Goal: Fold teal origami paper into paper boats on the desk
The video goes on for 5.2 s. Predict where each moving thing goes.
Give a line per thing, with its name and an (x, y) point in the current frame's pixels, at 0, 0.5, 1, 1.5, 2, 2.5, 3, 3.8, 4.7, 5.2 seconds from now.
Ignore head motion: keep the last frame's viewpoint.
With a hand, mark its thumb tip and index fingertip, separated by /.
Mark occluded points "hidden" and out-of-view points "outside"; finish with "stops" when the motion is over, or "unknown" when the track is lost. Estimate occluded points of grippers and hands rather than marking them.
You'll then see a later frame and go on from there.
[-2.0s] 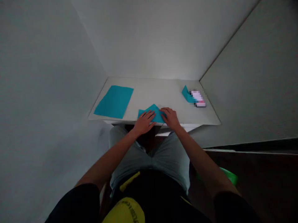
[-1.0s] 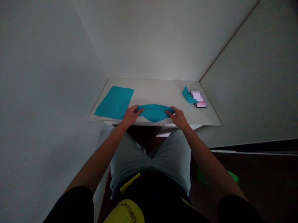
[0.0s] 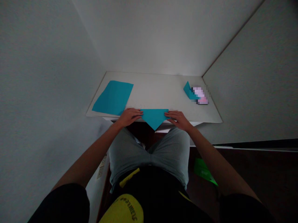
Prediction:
teal origami paper boat: (154, 118) (154, 116) (155, 119) (154, 114) (156, 118) (154, 106) (155, 109) (160, 107) (157, 106) (154, 111)
left hand: (141, 117)/(143, 115) (143, 115)/(141, 109) (143, 118)/(147, 116) (149, 120)/(151, 111) (147, 119)/(150, 115) (145, 109)/(143, 106) (146, 114)/(146, 112) (154, 112)/(158, 107) (152, 105)/(153, 100) (146, 111)/(149, 108)
right hand: (167, 119)/(163, 116) (163, 114)/(163, 106) (166, 117)/(161, 114) (148, 124)/(148, 111) (164, 122)/(164, 113) (165, 109)/(165, 108) (163, 115)/(164, 112) (167, 108)/(169, 104) (162, 105)/(160, 100) (161, 112)/(159, 110)

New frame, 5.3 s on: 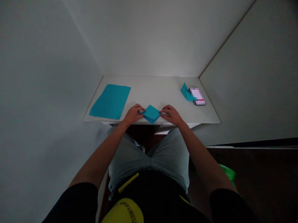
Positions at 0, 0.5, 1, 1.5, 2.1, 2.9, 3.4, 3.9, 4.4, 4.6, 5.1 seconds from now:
teal origami paper boat: (151, 114) (152, 116) (152, 115) (152, 118) (153, 110) (152, 102) (158, 107) (153, 109) (157, 111) (157, 111) (156, 109)
left hand: (143, 115)/(146, 112) (145, 117)/(144, 117) (145, 114)/(149, 107) (146, 123)/(149, 115) (147, 109)/(147, 106) (147, 107)/(146, 103) (157, 115)/(157, 107) (157, 112)/(154, 105) (158, 115)/(157, 106) (158, 115)/(157, 105) (152, 110)/(154, 104)
right hand: (160, 115)/(158, 113) (159, 115)/(158, 114) (157, 112)/(154, 108) (157, 126)/(155, 115) (161, 109)/(159, 108) (162, 106)/(164, 101) (155, 109)/(157, 108) (156, 110)/(154, 107) (155, 111)/(155, 107) (156, 110)/(156, 107) (159, 109)/(158, 104)

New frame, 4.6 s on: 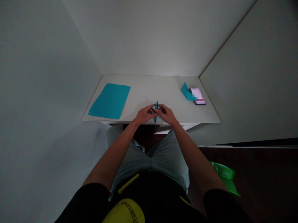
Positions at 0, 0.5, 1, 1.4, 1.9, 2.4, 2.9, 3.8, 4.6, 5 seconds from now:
teal origami paper boat: (156, 110) (156, 109) (156, 108) (154, 113) (156, 111) (155, 104) (154, 106) (155, 104) (188, 93) (184, 95)
left hand: (157, 115)/(157, 105) (151, 110)/(154, 103) (150, 106)/(151, 107) (153, 108)/(153, 109) (154, 106)/(154, 107) (141, 100)/(141, 104) (152, 107)/(149, 104) (140, 98)/(140, 105) (142, 99)/(144, 102) (145, 102)/(144, 103)
right hand: (155, 110)/(155, 106) (159, 109)/(157, 104) (162, 108)/(160, 107) (157, 110)/(157, 110) (158, 107)/(160, 109) (167, 102)/(168, 104) (163, 104)/(166, 105) (166, 104)/(164, 102) (189, 100)/(188, 98) (170, 107)/(168, 104)

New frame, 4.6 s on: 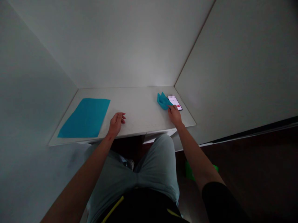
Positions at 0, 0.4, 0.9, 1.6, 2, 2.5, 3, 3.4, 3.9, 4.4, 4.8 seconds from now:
teal origami paper boat: (164, 103) (159, 106) stops
teal origami paper sheet: (87, 118) (87, 118) (96, 119) (133, 118) (140, 110) (141, 115) (134, 118) (134, 124) (134, 122) stops
left hand: (121, 112)/(125, 114) (125, 114)/(126, 115) (103, 144)/(100, 129) (135, 127)/(136, 126) (146, 101)/(141, 102) (132, 115)/(130, 113) (122, 115)/(121, 114) (119, 115)/(121, 115) (128, 117)/(131, 113) (139, 124)/(135, 114) (140, 125)/(134, 113)
right hand: (168, 108)/(167, 106) (151, 116)/(149, 113) (147, 119)/(146, 119) (145, 126)/(142, 117) (147, 116)/(147, 111) (149, 111)/(148, 108) (147, 116)/(147, 114) (149, 115)/(147, 114) (147, 115)/(145, 113) (145, 118)/(145, 110) (142, 119)/(143, 116)

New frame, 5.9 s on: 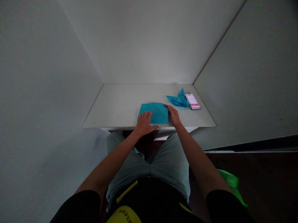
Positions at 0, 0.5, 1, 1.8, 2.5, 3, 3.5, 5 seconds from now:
teal origami paper sheet: (154, 113) (144, 100) (147, 112) (144, 114) (144, 113) (143, 113) (144, 114) (144, 119)
left hand: (158, 125)/(153, 112) (141, 105)/(141, 108) (146, 119)/(146, 118) (151, 121)/(147, 109) (151, 121)/(148, 111) (151, 121)/(147, 111) (137, 112)/(128, 103) (141, 127)/(142, 119)
right hand: (168, 106)/(163, 106) (166, 107)/(167, 101) (159, 112)/(161, 105) (154, 117)/(151, 115) (149, 114)/(145, 108) (154, 120)/(151, 114) (152, 120)/(149, 114) (150, 126)/(150, 118)

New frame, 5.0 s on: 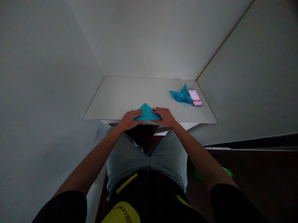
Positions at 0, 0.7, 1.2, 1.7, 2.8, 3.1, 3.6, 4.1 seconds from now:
teal origami paper sheet: (146, 113) (147, 114) (147, 114) (147, 112) (152, 113) (151, 114) (150, 119) (151, 118)
left hand: (143, 121)/(144, 113) (141, 112)/(142, 113) (149, 121)/(150, 113) (148, 121)/(150, 110) (140, 109)/(139, 108) (139, 111)/(140, 108) (136, 122)/(141, 118) (141, 117)/(140, 109)
right hand: (152, 120)/(152, 113) (154, 113)/(152, 112) (156, 113)/(154, 108) (151, 121)/(148, 111) (161, 108)/(161, 107) (163, 111)/(160, 108) (164, 123)/(160, 118) (160, 116)/(160, 109)

